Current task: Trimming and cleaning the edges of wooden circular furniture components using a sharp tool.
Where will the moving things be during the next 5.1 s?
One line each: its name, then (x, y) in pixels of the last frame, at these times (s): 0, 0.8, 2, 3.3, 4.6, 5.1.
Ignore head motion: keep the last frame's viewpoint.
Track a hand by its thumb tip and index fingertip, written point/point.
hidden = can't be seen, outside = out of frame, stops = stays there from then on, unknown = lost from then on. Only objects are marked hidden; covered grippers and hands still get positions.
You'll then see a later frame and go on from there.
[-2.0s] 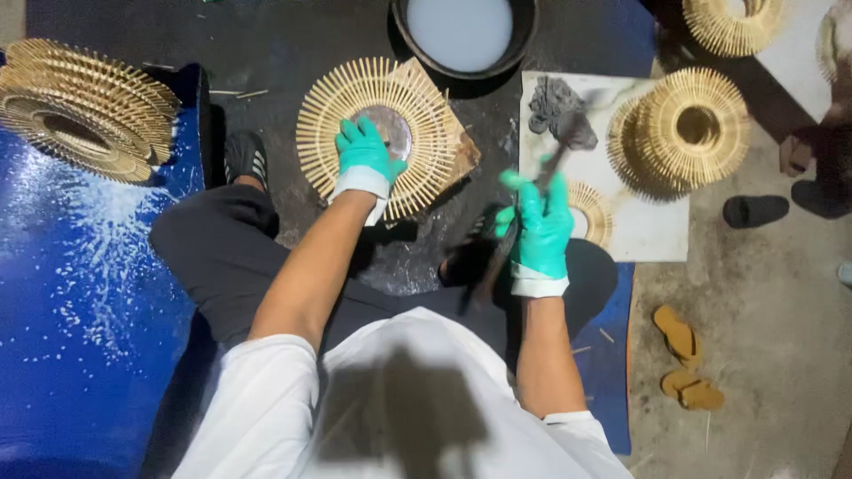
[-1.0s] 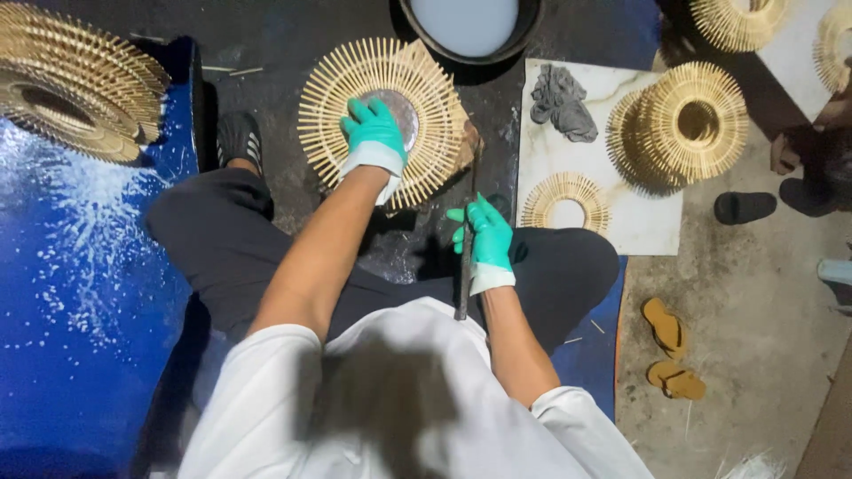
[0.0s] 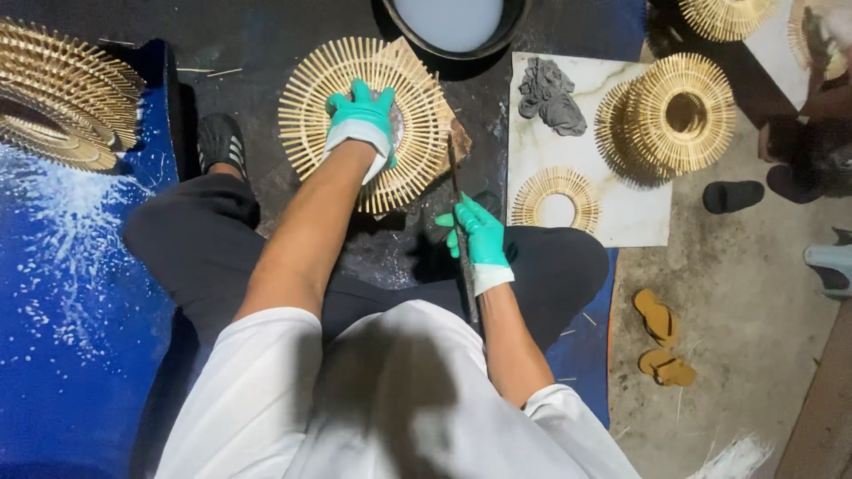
left hand: (383, 172)/(390, 108) (397, 166)/(395, 89) (401, 168)/(396, 93) (397, 164)/(382, 98) (399, 150)/(365, 100) (391, 143)/(370, 107)

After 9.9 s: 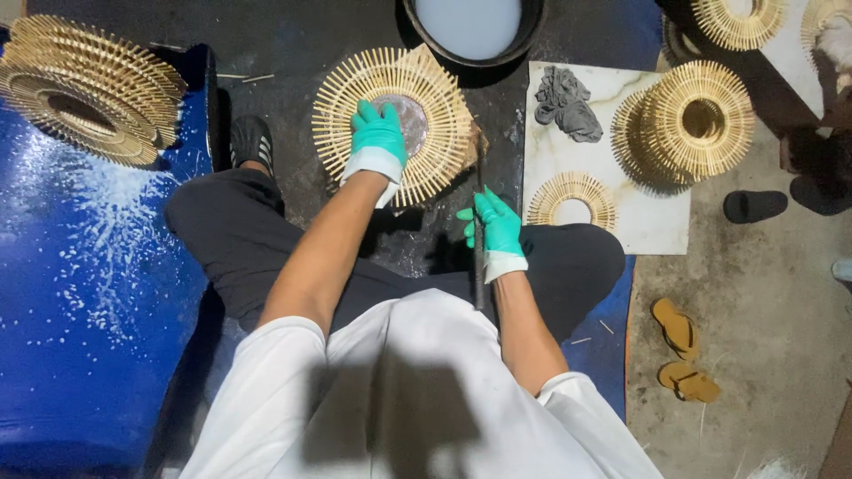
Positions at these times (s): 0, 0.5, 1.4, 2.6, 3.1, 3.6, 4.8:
left hand: (402, 151)/(386, 104) (404, 150)/(383, 98) (406, 151)/(370, 108) (407, 151)/(371, 101) (403, 155)/(376, 100) (404, 150)/(378, 99) (398, 154)/(368, 103)

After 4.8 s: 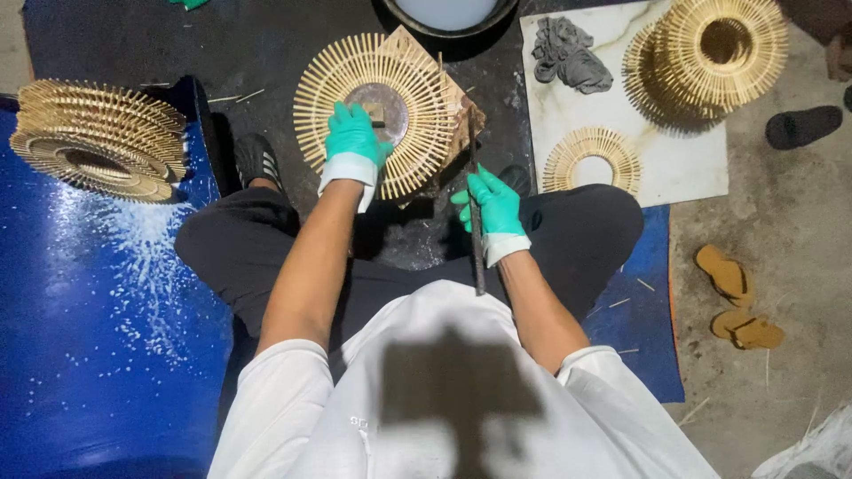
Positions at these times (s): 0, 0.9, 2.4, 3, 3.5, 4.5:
long dark metal blade: (475, 202) (475, 204) (473, 198) (479, 210) (508, 185) (506, 38)
large spoked bamboo ring: (373, 116) (371, 113) (375, 118) (376, 113) (393, 103) (482, 106)
left hand: (389, 151)/(350, 105) (392, 142)/(348, 102) (386, 151)/(355, 107) (382, 147)/(353, 104) (336, 141)/(330, 137) (447, 124)/(448, 118)
right hand: (470, 180)/(469, 168) (469, 181)/(469, 168) (471, 173)/(469, 160) (474, 182)/(476, 168) (507, 151)/(510, 135) (497, 56)/(505, 38)

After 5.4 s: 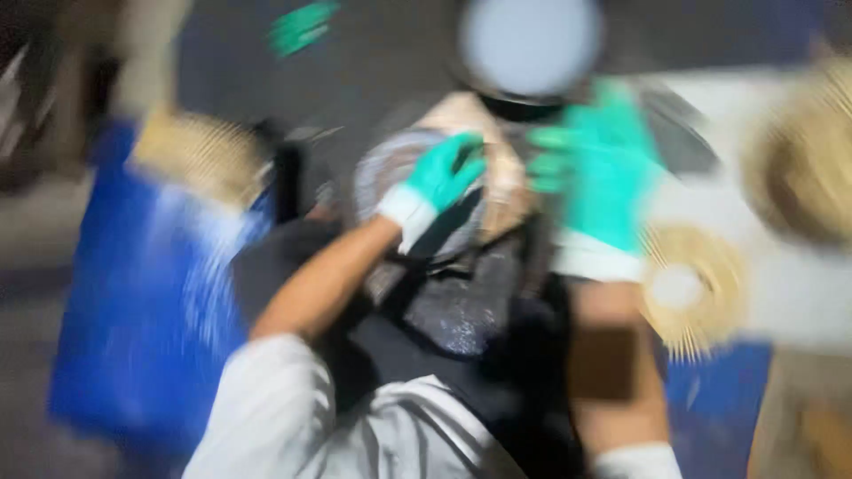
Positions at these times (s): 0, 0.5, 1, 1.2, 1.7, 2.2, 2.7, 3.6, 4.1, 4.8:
long dark metal blade: (488, 128) (515, 128) (506, 159) (503, 170) (574, 214) (534, 309) (595, 332) (539, 427) (530, 406) (545, 406)
large spoked bamboo ring: (193, 166) (142, 226) (138, 273) (179, 308) (138, 386) (330, 277) (517, 312) (430, 209) (442, 215) (428, 189)
small spoked bamboo ring: hidden hidden (145, 267) (162, 288) (204, 374) stops
left hand: (476, 171)/(471, 146) (192, 221)/(154, 252) (148, 282)/(136, 282) (158, 331)/(158, 325) (110, 445)/(97, 440) (226, 348)/(199, 324) (473, 414)/(503, 412) (353, 286)/(329, 264) (363, 289)/(338, 259) (361, 275)/(339, 256)
right hand: (559, 131)/(574, 96) (511, 117)/(504, 99) unknown

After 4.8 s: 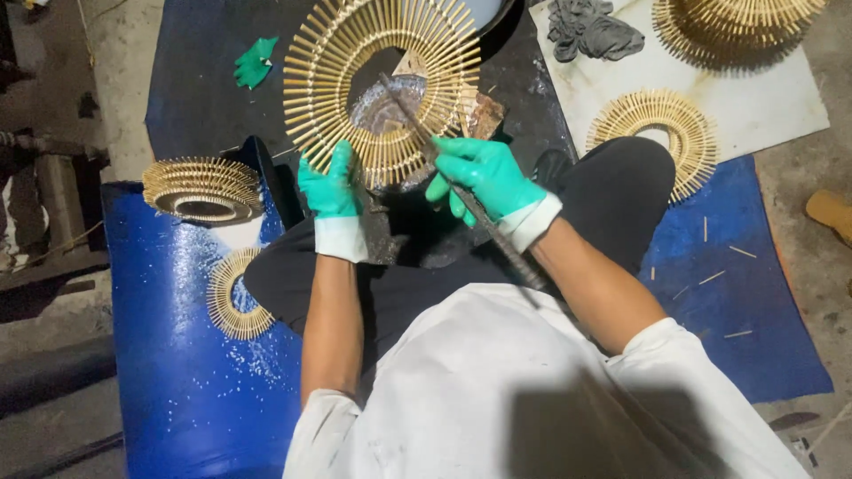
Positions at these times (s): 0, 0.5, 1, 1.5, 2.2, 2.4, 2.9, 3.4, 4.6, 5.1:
long dark metal blade: (461, 182) (467, 198) (465, 208) (481, 215) (487, 224) (481, 208) (469, 202) (491, 221) (471, 204) (469, 204)
large spoked bamboo ring: (382, 82) (394, 99) (388, 98) (397, 99) (389, 90) (386, 84) (391, 94) (386, 95) (405, 94) (386, 91)
left hand: (344, 151)/(330, 142) (348, 154)/(329, 138) (351, 151)/(334, 140) (349, 151)/(332, 142) (354, 155)/(337, 144) (352, 152)/(333, 139) (357, 158)/(342, 142) (348, 151)/(327, 141) (370, 163)/(348, 144) (355, 164)/(338, 151)
right hand: (442, 170)/(425, 156) (447, 179)/(430, 170) (442, 173)/(428, 156) (449, 177)/(434, 164) (442, 173)/(427, 163) (448, 174)/(433, 160) (445, 173)/(428, 156) (446, 186)/(431, 174) (445, 175)/(427, 165) (447, 187)/(432, 178)

